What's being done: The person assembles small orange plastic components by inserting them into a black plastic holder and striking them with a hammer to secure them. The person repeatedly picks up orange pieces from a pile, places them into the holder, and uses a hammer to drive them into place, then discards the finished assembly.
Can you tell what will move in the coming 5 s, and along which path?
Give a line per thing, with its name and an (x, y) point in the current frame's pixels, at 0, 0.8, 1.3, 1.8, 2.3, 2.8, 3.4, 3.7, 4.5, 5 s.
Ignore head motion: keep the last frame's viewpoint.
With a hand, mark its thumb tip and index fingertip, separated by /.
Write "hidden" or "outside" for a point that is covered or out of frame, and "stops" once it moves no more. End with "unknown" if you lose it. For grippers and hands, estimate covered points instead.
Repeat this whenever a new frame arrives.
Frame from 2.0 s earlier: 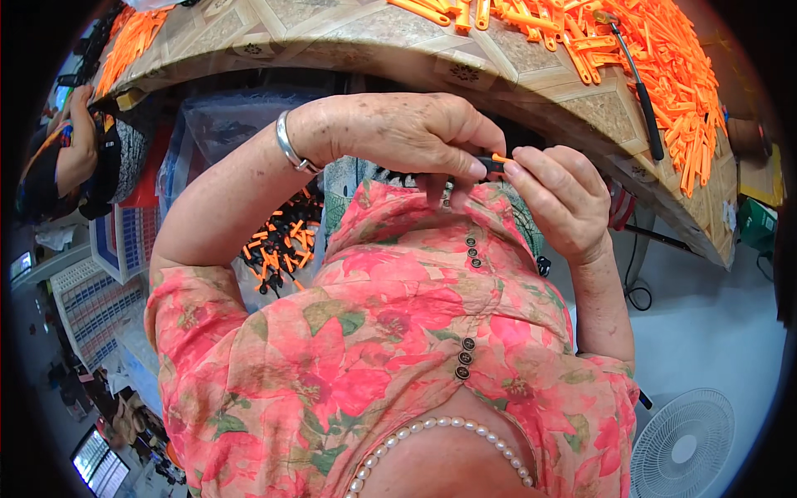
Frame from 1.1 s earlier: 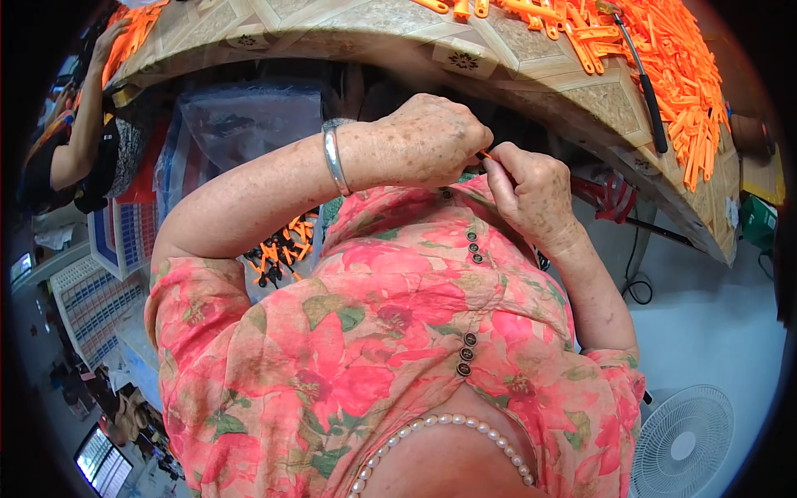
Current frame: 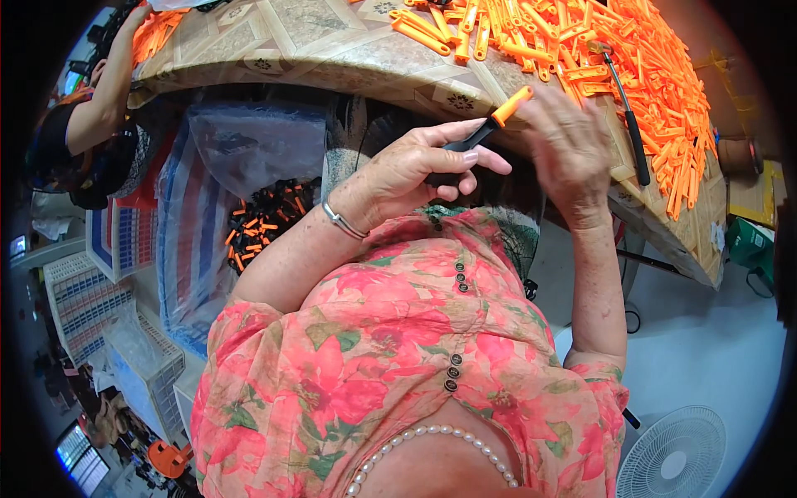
small hammer with black grip: (626, 110) (600, 102) (540, 136) (541, 139) (557, 121) (532, 138) (566, 117) (556, 117) (527, 137) (542, 132)
orange plastic handle half: (512, 105) (494, 87) (492, 82) stops
orange plastic handle half: (514, 107) (496, 90) (495, 84) stops
left hand: (476, 146)/(494, 125) (470, 128)/(474, 112) (475, 120)/(491, 126) (469, 112)/(487, 118) stops
right hand: (535, 130)/(527, 102) (604, 137)/(605, 108) (554, 170)/(547, 128) (553, 175)/(549, 131) (557, 166)/(560, 122) (544, 174)/(540, 130) (560, 161)/(563, 117) (560, 156)/(565, 112) (542, 169)/(539, 124) (551, 165)/(553, 121)

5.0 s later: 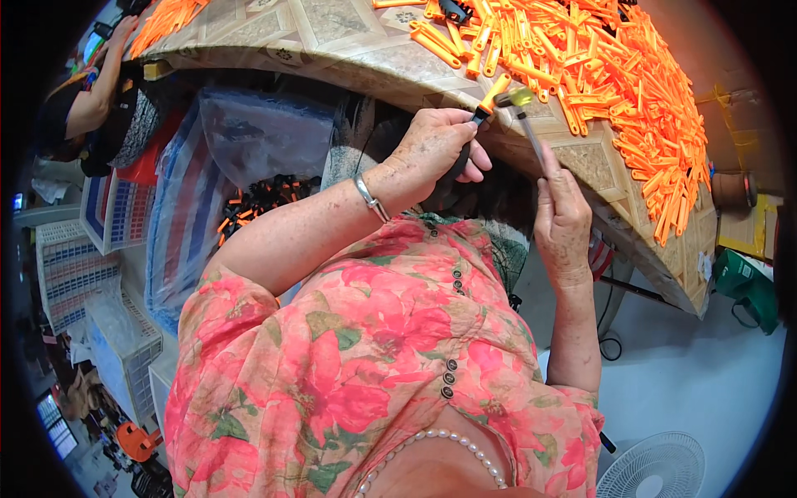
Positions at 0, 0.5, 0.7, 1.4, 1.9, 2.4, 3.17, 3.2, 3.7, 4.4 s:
small hammer with black grip: (537, 149) (610, 140) (630, 145) (623, 145) (623, 145) (628, 134) (527, 143) (530, 142) (550, 142) (552, 142)
black plastic pasta spoon: (460, 157) (460, 154) (486, 160) (489, 195) (466, 166) (455, 158) (459, 155) (459, 154) (462, 152) (465, 150)
orange plastic handle half: (494, 93) (497, 90) (542, 100) (527, 191) (518, 146) (497, 104) (493, 99) (491, 101) (492, 97) (493, 95)
orange plastic handle half: (497, 96) (499, 93) (544, 102) (527, 195) (519, 150) (499, 106) (496, 101) (493, 104) (494, 99) (496, 97)
left hand: (475, 125)/(487, 132) (473, 126)/(492, 130) (501, 136)/(523, 138) (496, 200)/(500, 207) (480, 168)/(482, 175) (476, 134)/(487, 140) (477, 127)/(488, 137) stops
right hand: (544, 182)/(549, 140) (600, 168)/(613, 134) (627, 164)/(637, 139) (520, 202)/(517, 173) (558, 166)/(575, 127) (620, 160)/(628, 140) (545, 182)/(541, 138) (546, 182)/(542, 136) stops

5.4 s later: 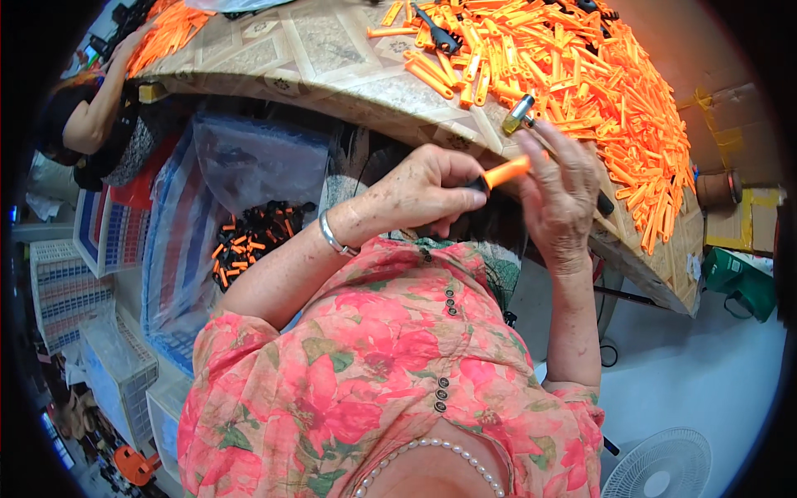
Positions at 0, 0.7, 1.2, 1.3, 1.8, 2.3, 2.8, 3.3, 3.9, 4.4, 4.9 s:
black plastic pasta spoon: (463, 193) (399, 119) (374, 102) (369, 104) (366, 106) (417, 129) (423, 132) (423, 132) (425, 134) (420, 145) (426, 141)
orange plastic handle half: (508, 172) (474, 170) hidden hidden hidden hidden hidden hidden hidden hidden hidden
orange plastic handle half: (509, 176) (478, 145) (456, 126) (452, 121) (447, 126) (478, 174) (483, 175) (483, 175) (487, 173) (488, 178) (482, 193)
orange plastic handle half: hidden hidden hidden hidden (492, 92) (480, 171) (485, 166) (485, 170) (488, 169) (489, 175) (482, 189)
left hand: (482, 200)/(482, 202) (449, 149)/(466, 130) (407, 102)/(430, 100) (402, 102)/(423, 99) (401, 104)/(420, 103) (467, 159)/(474, 151) (472, 160)/(477, 154) (458, 144)/(479, 145) (464, 153)/(484, 150) (475, 170)/(484, 158) (472, 182)/(483, 168)
right hand: (528, 171)/(525, 134) (465, 184)/(453, 195) (470, 72)/(492, 67) (464, 71)/(493, 66) (491, 100)/(484, 84) (489, 186)/(488, 156) (487, 186)/(489, 159) (499, 188)/(497, 160) (500, 185)/(503, 161) (499, 184)/(506, 158) (482, 199)/(483, 193)

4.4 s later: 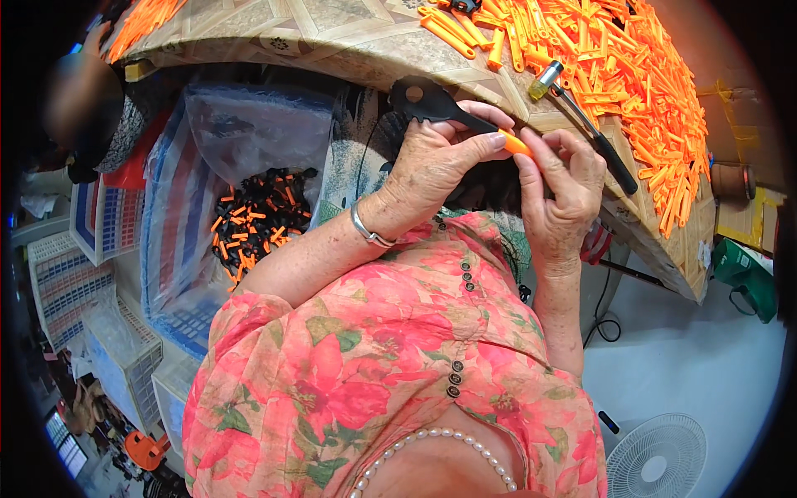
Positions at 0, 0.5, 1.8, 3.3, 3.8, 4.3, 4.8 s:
small hammer with black grip: (589, 126) (589, 126) (589, 126) (570, 110) (547, 118) (538, 137) (550, 129)
black plastic pasta spoon: (440, 107) (447, 103) (432, 202) (457, 138) stops
orange plastic handle half: (514, 147) (507, 162) (496, 175) (494, 77) stops
orange plastic handle half: (516, 143) (507, 159) (494, 171) (491, 74) stops
left hand: (502, 138)/(511, 125) (498, 150)/(509, 136) (483, 180)/(490, 193) (479, 103)/(486, 113) stops
right hand: (525, 154)/(535, 127) (506, 169)/(506, 162) (516, 176)/(505, 154) (558, 136)/(555, 88) (551, 143)/(540, 94) (545, 159)/(537, 114) (552, 157)/(548, 110)

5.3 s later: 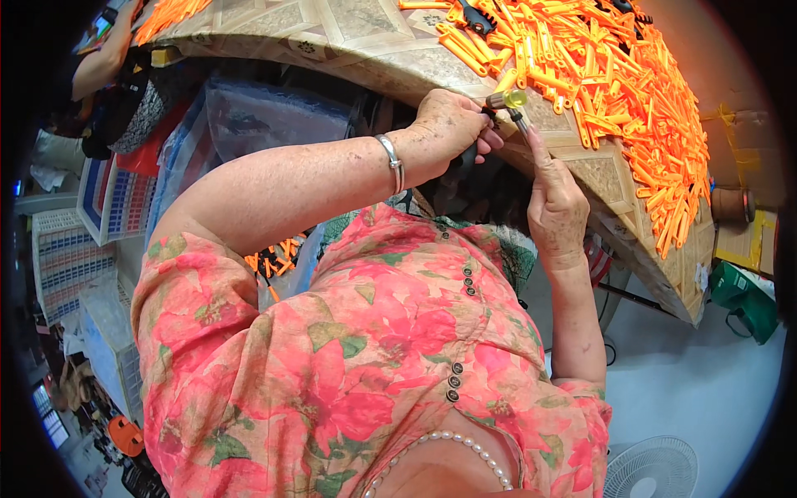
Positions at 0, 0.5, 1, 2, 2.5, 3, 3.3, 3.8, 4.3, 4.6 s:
small hammer with black grip: (537, 149) (550, 150) (611, 150) stops
black plastic pasta spoon: (470, 149) (468, 148) (468, 171) (466, 182) (446, 193) (393, 166) (346, 128) hidden hidden hidden
orange plastic handle half: (504, 91) (503, 95) (534, 115) (518, 189) (482, 200) (440, 172) (394, 120) hidden hidden hidden
orange plastic handle half: (502, 88) (501, 93) (532, 111) (519, 184) (482, 197) (441, 166) (393, 116) hidden hidden hidden
left hand: (489, 119)/(495, 129) (491, 117)/(496, 129) (507, 133)/(523, 149) (483, 185)/(491, 167) (457, 198)/(464, 187) (409, 168)/(415, 159) (362, 133)/(367, 119) (357, 96)/(362, 69) (455, 13)/(465, 8) (468, 6)/(473, 0)
right hand: (546, 173)/(536, 125) (552, 168)/(545, 129) (602, 148)/(615, 122) (523, 195)/(529, 177) (489, 201)/(496, 202) (469, 192)/(478, 161) (487, 194)/(484, 177) (477, 200)/(472, 190) (509, 206)/(504, 196) (538, 179)/(533, 163)

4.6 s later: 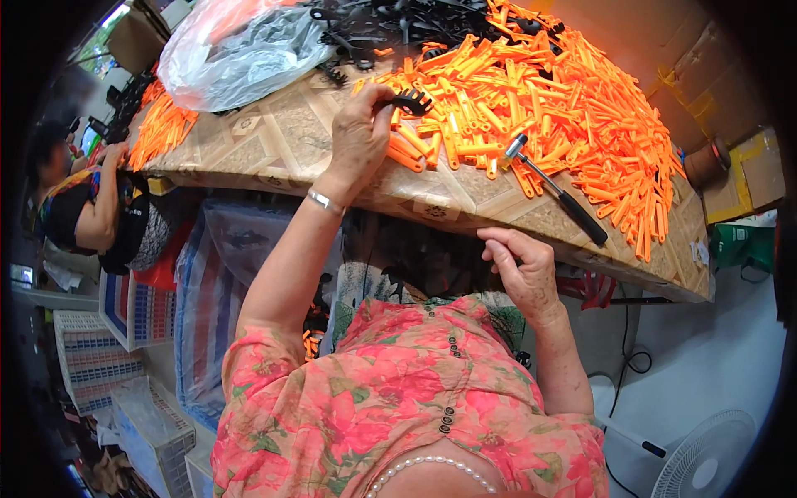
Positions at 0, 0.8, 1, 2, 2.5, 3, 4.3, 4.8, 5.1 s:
black plastic pasta spoon: (401, 102) (438, 168) (423, 163) (453, 202) (454, 200) (446, 197) (445, 218) (445, 218) (437, 216)
orange plastic handle half: hidden (555, 134) (560, 145) (535, 221) (507, 241) (506, 252) (511, 254) (503, 258) (495, 258)
left hand: (390, 104)/(392, 96) (448, 170)/(469, 165) (436, 165)/(458, 162) (464, 203)/(484, 199) (477, 231)/(491, 221) (467, 212)/(476, 209) (484, 242)/(486, 230) (489, 262)/(490, 240) (482, 258)/(483, 237)
right hand: (492, 244)/(484, 232) (546, 135)/(550, 123) (561, 154)/(561, 136) (528, 232)/(527, 219) (493, 237)/(502, 225) (494, 254)/(502, 240) (495, 253)/(502, 243) (494, 257)/(499, 254) (489, 263)/(490, 256)

